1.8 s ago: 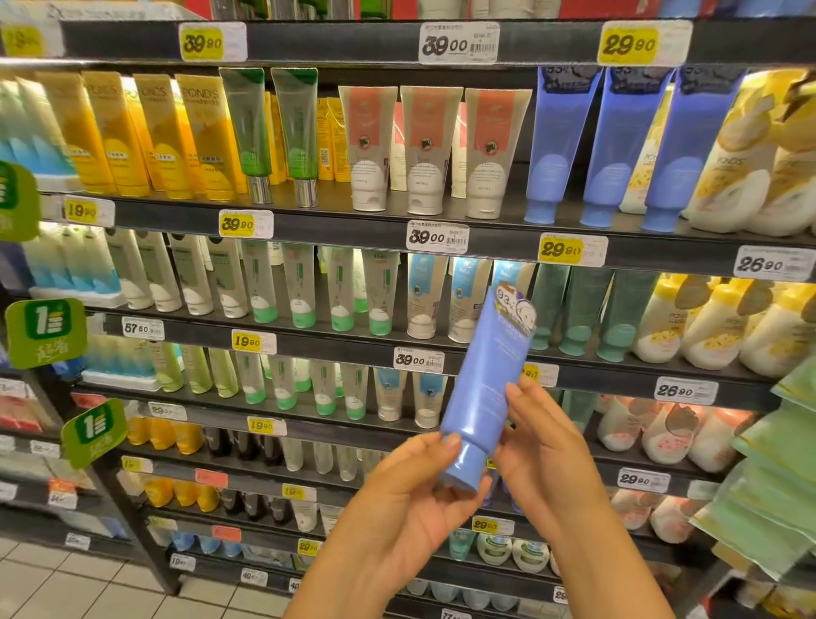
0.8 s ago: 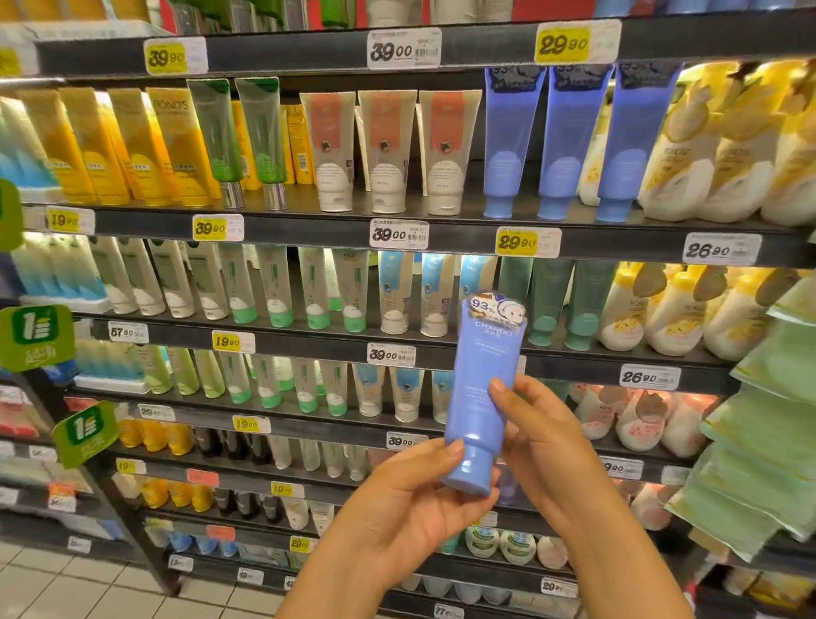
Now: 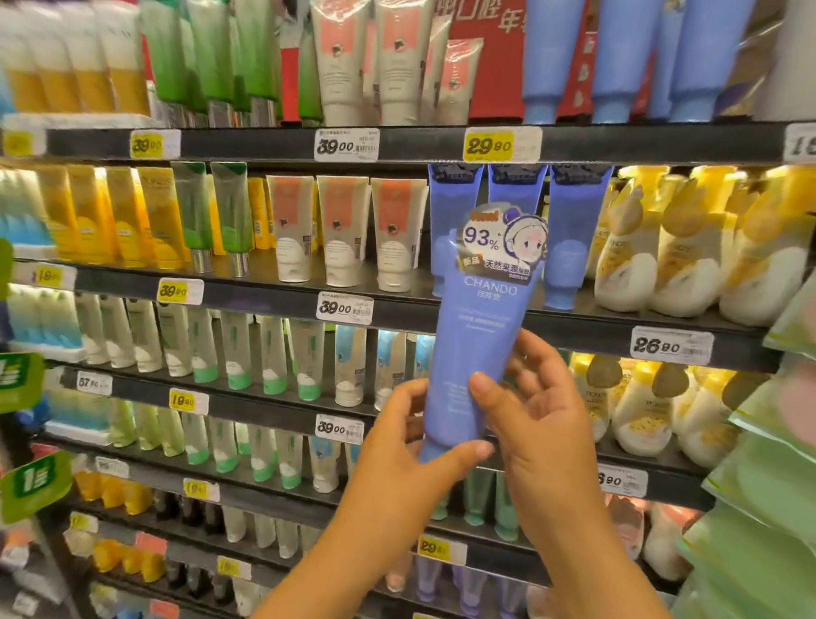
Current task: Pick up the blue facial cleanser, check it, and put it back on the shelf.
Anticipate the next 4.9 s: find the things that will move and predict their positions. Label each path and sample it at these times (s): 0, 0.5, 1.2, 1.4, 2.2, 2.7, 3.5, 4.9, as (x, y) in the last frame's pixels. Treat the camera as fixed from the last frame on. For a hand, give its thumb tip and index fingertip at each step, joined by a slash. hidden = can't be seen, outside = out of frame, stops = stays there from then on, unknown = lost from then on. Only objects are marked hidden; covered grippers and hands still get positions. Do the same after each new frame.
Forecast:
blue facial cleanser tube: (478, 332) (474, 120) (468, 4) (464, 24) (469, 33) (412, 118) stops
blue facial cleanser tube: (549, 56) (549, 56) (549, 56) (517, 9) outside outside (533, 363) (363, 402)
left hand: (496, 453)/(461, 390) (492, 241)/(475, 204) (495, 77)/(478, 66) (496, 91)/(476, 86) (501, 91)/(481, 81) (457, 159)/(455, 142) (483, 444)/(510, 432) (337, 474)/(376, 474)
right hand: (473, 382)/(495, 330) (488, 164)/(496, 138) (530, 79)/(549, 75) (526, 87)/(552, 73) (525, 57)/(553, 26) (490, 121)/(527, 75) (486, 429)/(520, 373) (388, 426)/(403, 410)

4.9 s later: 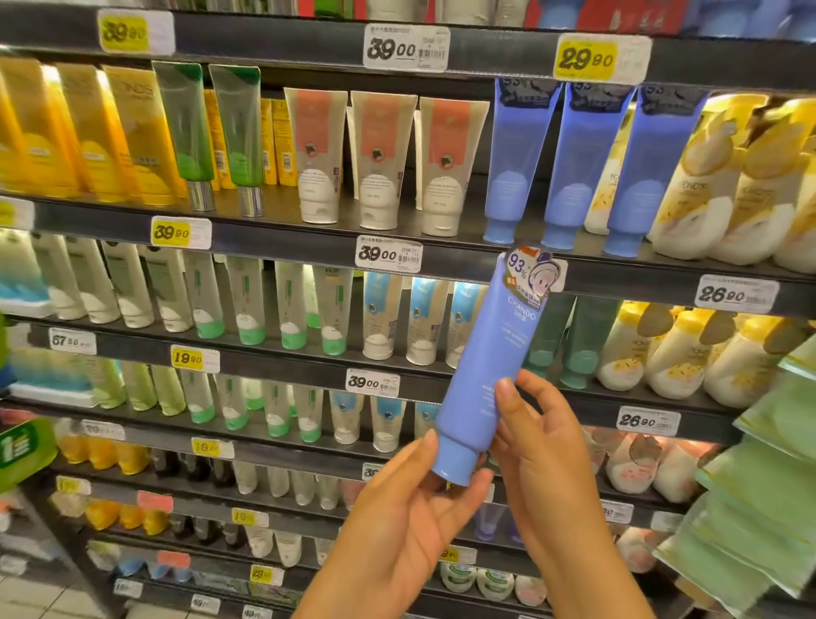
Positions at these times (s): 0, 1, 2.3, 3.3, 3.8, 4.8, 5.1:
blue facial cleanser tube: (495, 365) (509, 390) (509, 400) (516, 415) (512, 405) (645, 423) (707, 372)
left hand: (445, 441)/(482, 438) (453, 469)/(479, 454) (458, 470)/(488, 463) (461, 489)/(457, 436) (481, 507)/(469, 446) (656, 522)/(617, 491) (683, 492)/(655, 446)
right hand: (498, 388)/(494, 368) (513, 394)/(489, 372) (522, 405)/(490, 382) (528, 409)/(493, 392) (536, 406)/(513, 381) (644, 408)/(610, 386) (717, 384)/(691, 358)

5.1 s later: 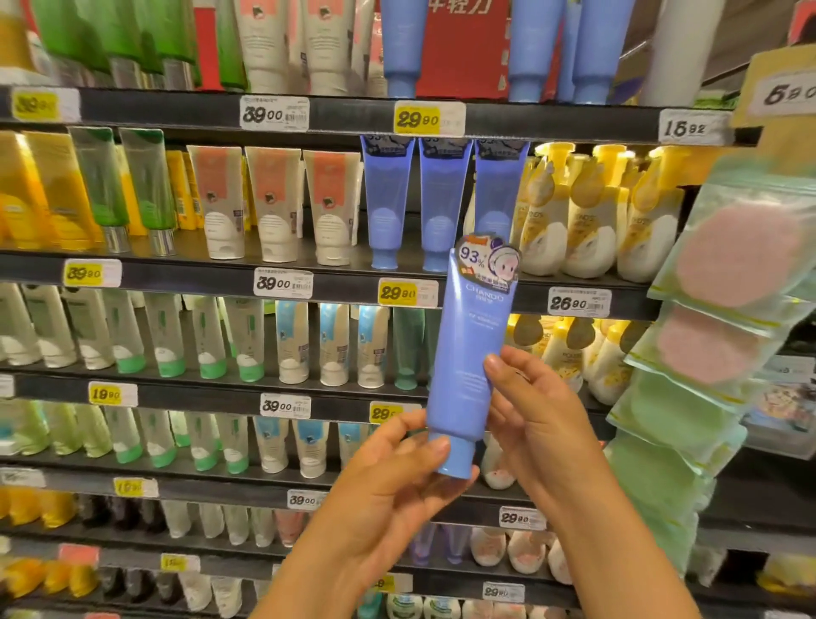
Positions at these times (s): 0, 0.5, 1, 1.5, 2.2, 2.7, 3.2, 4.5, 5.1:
blue facial cleanser tube: (469, 354) (511, 222) outside outside outside (427, 69) stops
blue facial cleanser tube: (533, 45) (533, 45) (533, 45) (533, 45) (533, 12) outside (567, 100) (452, 347) (384, 361)
left hand: (455, 454)/(455, 423) (472, 310)/(481, 294) (518, 97)/(500, 68) (493, 53)/(478, 49) (488, 65)/(458, 49) (493, 45)/(469, 13) (514, 191)/(516, 183) (394, 414)/(431, 413) (340, 431)/(372, 404)
right hand: (487, 365)/(482, 348) (507, 244)/(499, 231) (510, 29)/(510, 15) (520, 48)/(550, 25) (510, 56)/(543, 48) (522, 20)/outside (506, 164)/(536, 147) (448, 381)/(458, 360) (354, 378)/(376, 356)

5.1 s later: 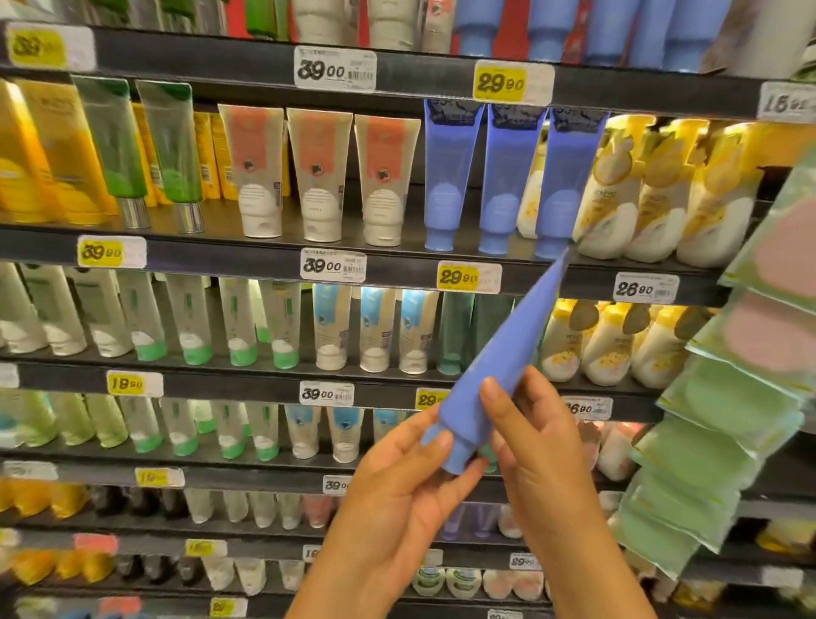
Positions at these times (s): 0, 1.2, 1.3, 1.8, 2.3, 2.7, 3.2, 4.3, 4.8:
blue facial cleanser tube: (502, 364) (498, 364) (500, 366) (519, 378) (507, 379) (498, 384) (482, 385) (441, 367) (406, 390)
left hand: (457, 440)/(471, 405) (434, 434)/(453, 422) (434, 432)/(450, 416) (476, 460)/(473, 422) (458, 435)/(490, 438) (471, 445)/(499, 440) (449, 455)/(438, 409) (433, 427)/(427, 416) (390, 456)/(429, 425)
right hand: (481, 385)/(477, 354) (501, 389)/(508, 357) (503, 390)/(506, 364) (509, 388)/(490, 372) (519, 384)/(492, 353) (513, 383)/(483, 365) (506, 378)/(464, 373) (457, 354)/(433, 341) (426, 358)/(411, 362)

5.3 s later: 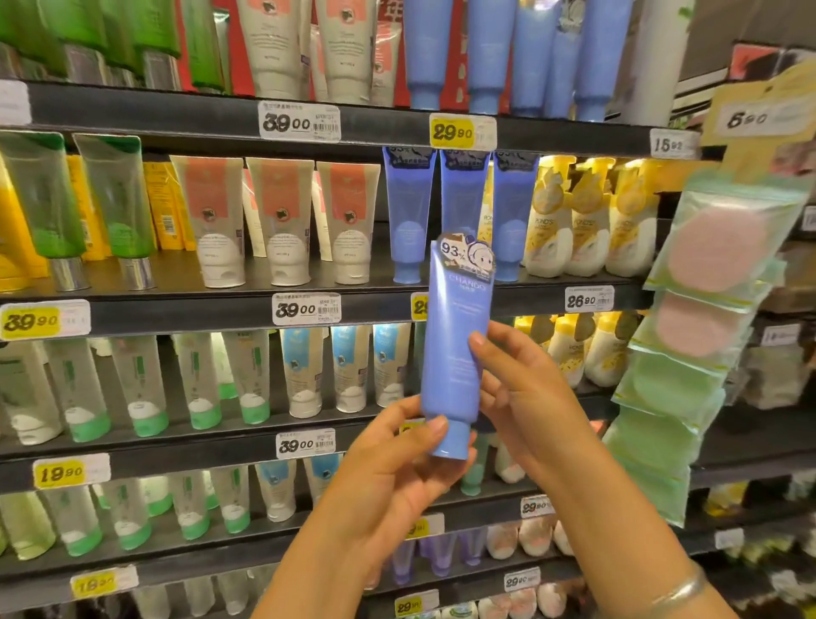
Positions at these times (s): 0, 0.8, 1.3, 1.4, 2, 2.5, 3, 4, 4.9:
blue facial cleanser tube: (458, 345) (716, 57) outside outside (615, 12) (599, 22) (595, 21) (531, 139) (531, 139)
blue facial cleanser tube: (600, 56) (600, 56) (600, 56) (600, 56) (625, 34) (626, 34) (646, 21) (564, 224) (476, 407)
left hand: (459, 436)/(454, 404) (606, 212)/(584, 171) (613, 96)/(594, 64) (610, 81)/(586, 51) (577, 88)/(549, 67) (561, 93)/(530, 72) (554, 89)/(529, 72) (531, 287)/(532, 284) (442, 468)/(455, 469)
right hand: (466, 336)/(459, 323) (612, 139)/(609, 114) (639, 44)/(644, 26) (635, 51)/(649, 27) (583, 70)/(604, 50) (584, 71)/(603, 55) (600, 57)/(614, 39) (530, 265)/(534, 246) (480, 411)/(471, 406)

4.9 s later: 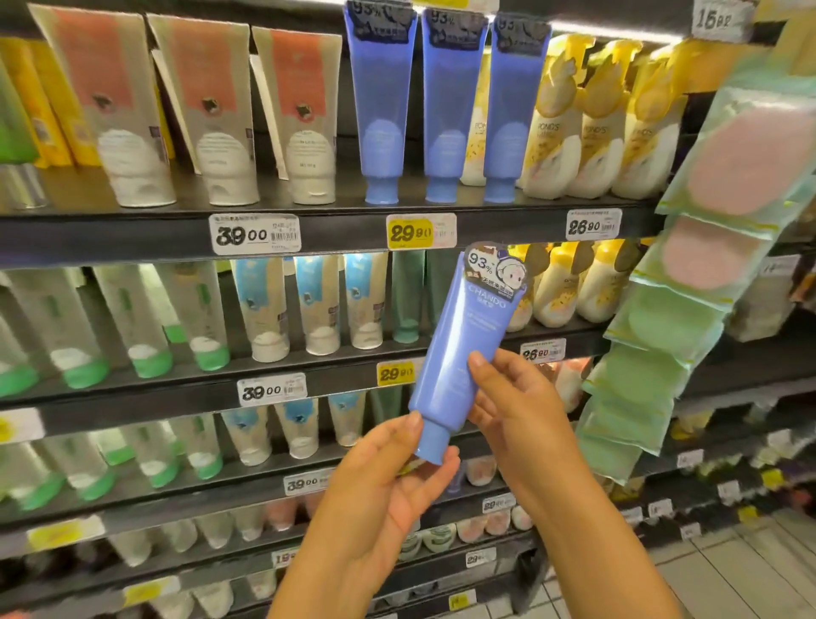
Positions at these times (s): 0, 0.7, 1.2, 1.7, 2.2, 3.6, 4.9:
blue facial cleanser tube: (464, 351) (458, 368) (449, 380) (428, 373) (439, 375) (438, 412) (417, 399)
left hand: (423, 422)/(438, 421) (418, 450)/(455, 444) (421, 474)/(423, 432) (371, 472)/(408, 450) (401, 500)/(396, 450) (406, 498)/(445, 473) (394, 516)/(399, 459)
right hand: (467, 355)/(457, 350) (473, 371)/(464, 358) (440, 387)/(427, 358) (434, 394)/(402, 360) (435, 392)/(413, 358) (458, 375)/(420, 366) (439, 388)/(410, 371)

